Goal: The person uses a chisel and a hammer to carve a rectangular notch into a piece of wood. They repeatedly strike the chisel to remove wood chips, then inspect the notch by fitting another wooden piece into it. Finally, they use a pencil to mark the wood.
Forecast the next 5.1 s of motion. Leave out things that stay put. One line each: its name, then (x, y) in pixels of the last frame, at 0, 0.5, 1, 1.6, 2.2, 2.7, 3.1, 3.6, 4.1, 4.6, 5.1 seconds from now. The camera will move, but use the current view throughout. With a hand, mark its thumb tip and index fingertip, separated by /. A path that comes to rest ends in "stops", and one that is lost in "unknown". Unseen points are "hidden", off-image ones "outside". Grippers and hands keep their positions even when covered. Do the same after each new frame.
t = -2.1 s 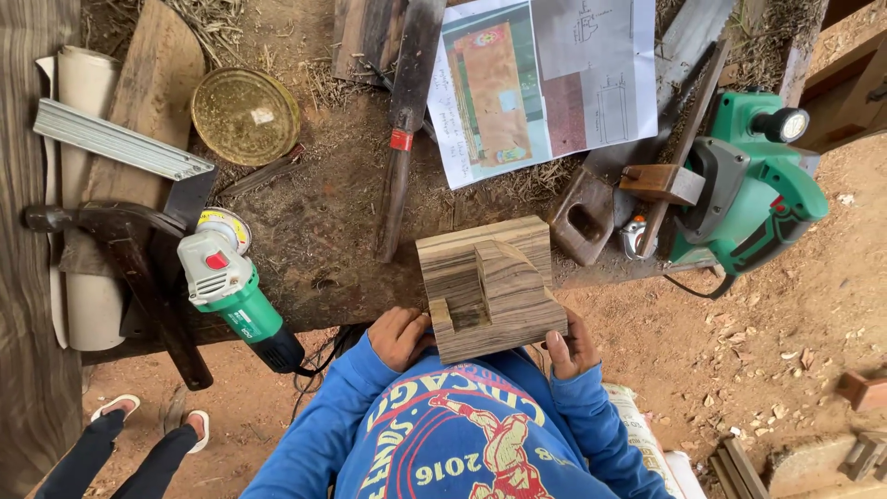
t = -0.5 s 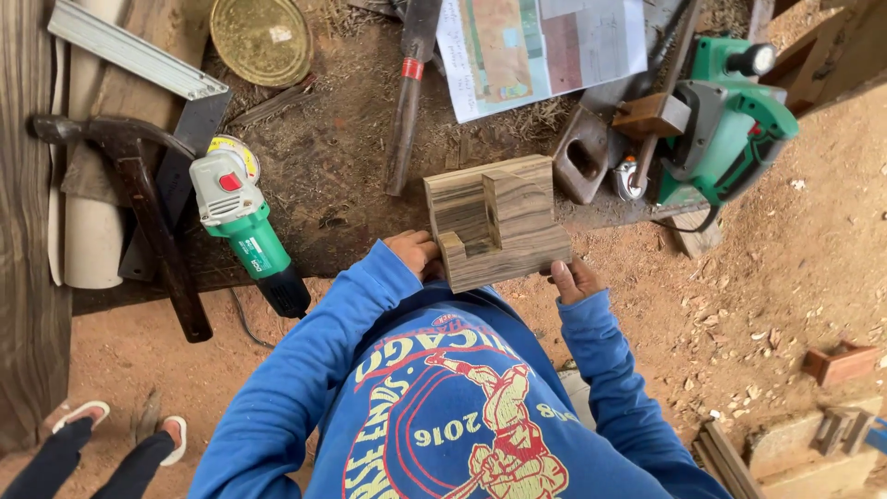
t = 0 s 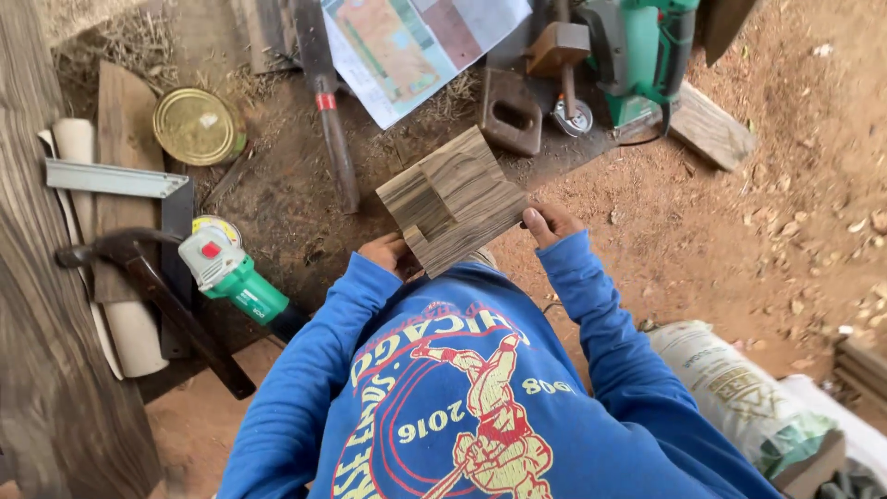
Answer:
notched wooden block: (450, 202) (452, 197) (455, 203) (468, 204) (449, 211) (448, 212) (451, 211) (461, 227) (458, 199) (459, 205) (461, 211)
left hand: (411, 265)/(415, 244) (401, 261)/(412, 240) (433, 276)/(403, 228) (430, 279)/(402, 230) (415, 279)/(391, 231) (416, 267)/(394, 225) (371, 203)/(355, 174) (345, 166)/(316, 148) (415, 175)/(410, 151) (416, 183)/(416, 158) (407, 187)/(419, 163)
right hand: (529, 215)/(526, 211) (526, 214)/(522, 208) (530, 216)/(523, 211) (536, 212)/(542, 203) (524, 220)/(527, 219) (519, 236)/(518, 217) (519, 256)/(518, 205) (519, 233)/(522, 213) (523, 241)/(524, 211) (524, 229)/(521, 214) (521, 229)/(522, 216)

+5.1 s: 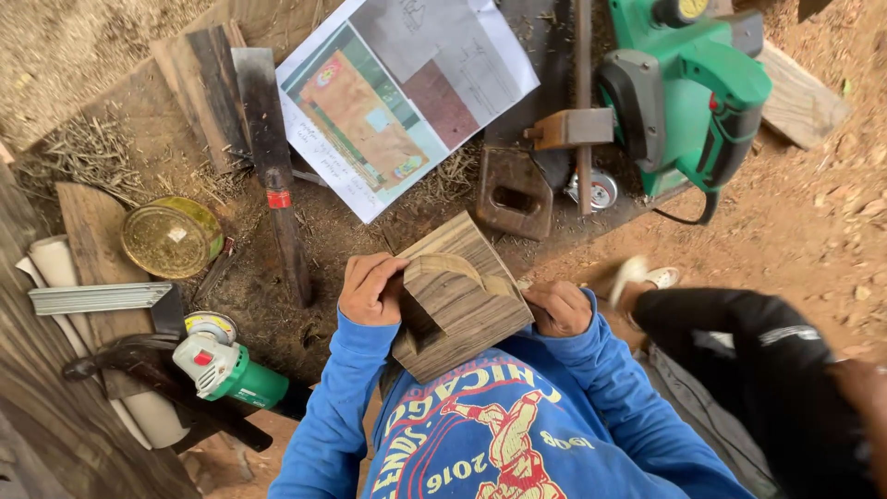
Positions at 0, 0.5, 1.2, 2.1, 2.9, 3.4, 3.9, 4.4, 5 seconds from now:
notched wooden block: (457, 298) (424, 271) (385, 272) (406, 280) (406, 293) (420, 290) (444, 273) (483, 252) (495, 219)
left hand: (394, 279)/(403, 261) (364, 293)/(348, 272) (389, 341)/(366, 318) (408, 344)/(376, 318) (387, 358)/(371, 344) (423, 372)/(387, 339) (410, 335)/(398, 325) (416, 327)/(404, 319) (422, 328)/(409, 328)
right hand: (529, 297)/(529, 290) (545, 286)/(540, 272) (542, 311)/(540, 268) (535, 339)/(514, 296) (511, 323)/(500, 265) (521, 337)/(509, 258) (522, 337)/(515, 266) (549, 312)/(542, 266) (555, 272)/(552, 257)

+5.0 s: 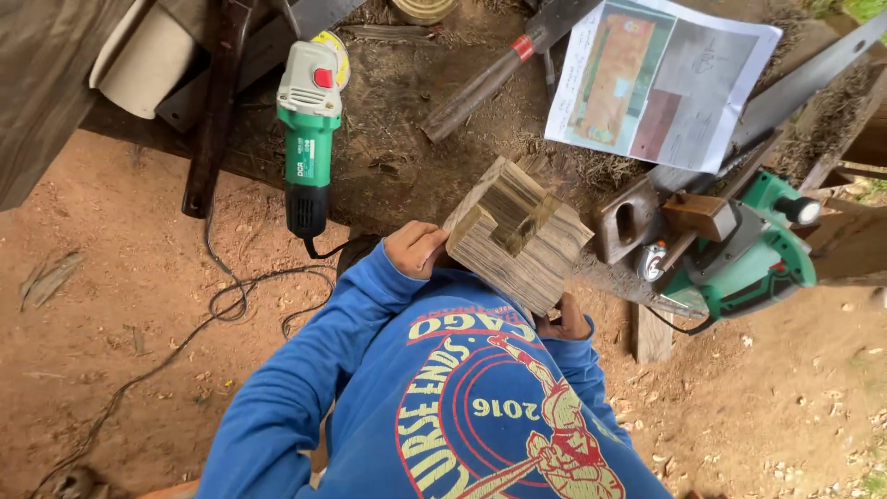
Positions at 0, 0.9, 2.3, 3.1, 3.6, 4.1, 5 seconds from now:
notched wooden block: (517, 236) (527, 213) (539, 218) (532, 215) (532, 215) (532, 215) (522, 218)
claw hammer: (218, 97) (218, 97) (218, 97) (218, 97) (218, 97) (218, 97) outside
left hand: (442, 244)/(446, 231) (451, 212)/(457, 202) (457, 211)/(454, 207) (485, 290)/(449, 276) (456, 222)/(445, 229) (417, 154)/(411, 151) (260, 38)/(222, 3)
right hand: (535, 303)/(548, 290) (525, 278)/(541, 272) (538, 286)/(547, 288) (520, 276)/(550, 263) (535, 293)/(550, 285) (568, 278)/(585, 265) (555, 266)/(603, 236)

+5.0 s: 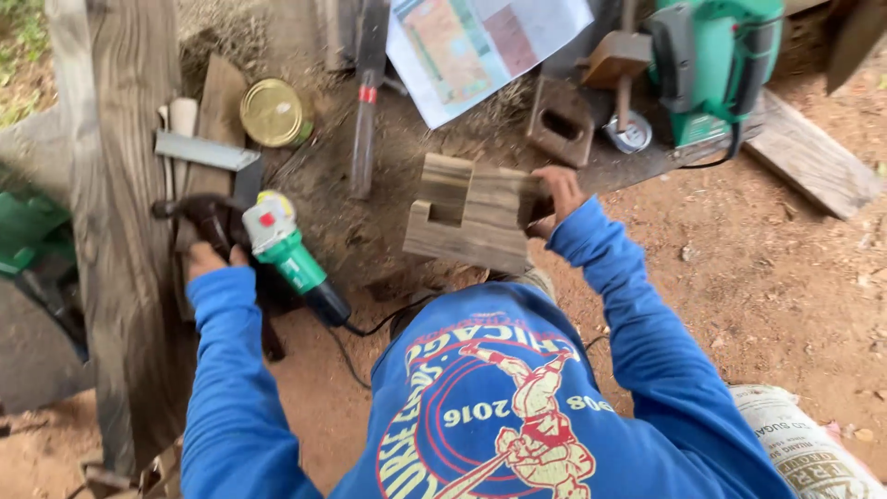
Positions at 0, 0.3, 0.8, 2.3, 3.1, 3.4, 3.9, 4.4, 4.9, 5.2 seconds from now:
notched wooden block: (474, 212) (472, 214) (468, 221) (478, 217) (477, 215) (455, 198) stops
claw hammer: (215, 236) (217, 251) (351, 173) (366, 185) stops
metal try square: (236, 159) (236, 159) (236, 159) (236, 159) (236, 159) (236, 159) (153, 145) (179, 170) (447, 314) (463, 326)
left hand: (238, 252)/(207, 252) (235, 259)/(206, 257) (363, 185)/(338, 170) (409, 247)/(396, 216) (398, 242)/(392, 222) (268, 163)/(269, 139) (142, 132)/(137, 132) (77, 275)/(81, 265) (438, 316)/(444, 301) (482, 332)/(455, 309)
right hand: (533, 224)/(538, 171) (522, 236)/(535, 179) (538, 249)/(541, 220) (530, 273)/(524, 271) (537, 274)/(533, 272) (555, 261)/(544, 255) (569, 283)/(564, 268) (597, 249)/(592, 230) (508, 337)/(480, 297) (480, 302)/(465, 304)

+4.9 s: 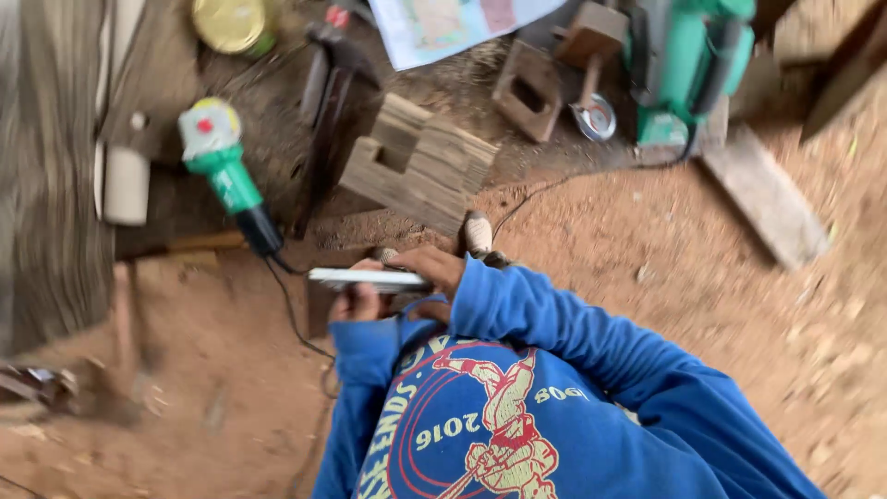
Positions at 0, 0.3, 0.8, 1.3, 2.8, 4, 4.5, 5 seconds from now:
metal try square: (363, 281) (334, 319) (399, 240) (385, 253) (294, 284) (164, 147) (251, 127) (205, 150)
left hand: (357, 285)/(371, 274) (395, 309)/(377, 282) (417, 298)/(406, 291) (404, 264)/(390, 255) (309, 283)/(302, 277) (222, 197)/(213, 178) (258, 163)/(246, 142) (262, 156)/(265, 129)
right hand: (412, 314)/(393, 264) (400, 278)/(382, 274) (443, 197)/(435, 197) (435, 204)/(423, 203) (452, 254)/(447, 206) (436, 261)/(445, 237) (434, 256)/(440, 247) (434, 261)/(439, 250)

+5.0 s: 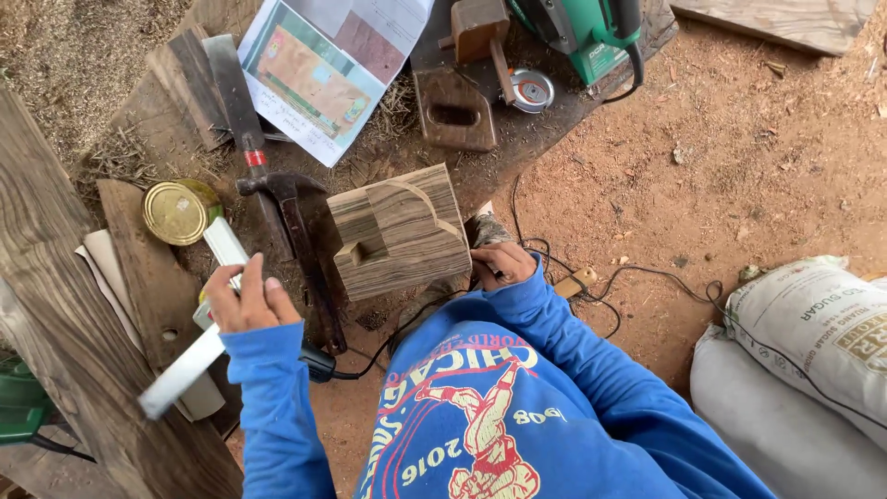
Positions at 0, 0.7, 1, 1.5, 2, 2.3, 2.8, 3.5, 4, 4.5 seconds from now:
metal try square: (215, 326) (225, 287) (204, 288) (151, 308) (177, 295) (216, 264) (264, 273) stops
gray marking pen: (277, 137) (277, 137) (277, 137) (277, 137) hidden hidden hidden hidden (209, 146) (330, 317)
left hand: (266, 283)/(251, 258) (278, 279)/(269, 256) (262, 283)/(261, 271) (194, 308)/(195, 308) (217, 290)/(209, 286) (251, 240)/(249, 238) (262, 118)/(234, 105) (276, 164)/(277, 159) (226, 150)/(221, 151) (359, 305)/(351, 291)
right hand: (474, 263)/(472, 252) (489, 262)/(486, 251) (499, 260)/(498, 249) (492, 259)/(501, 251) (506, 253)/(514, 249) (511, 246)/(517, 244) (487, 271)/(487, 256) (474, 279)/(483, 259) (476, 281)/(484, 260) (490, 301)/(493, 271)

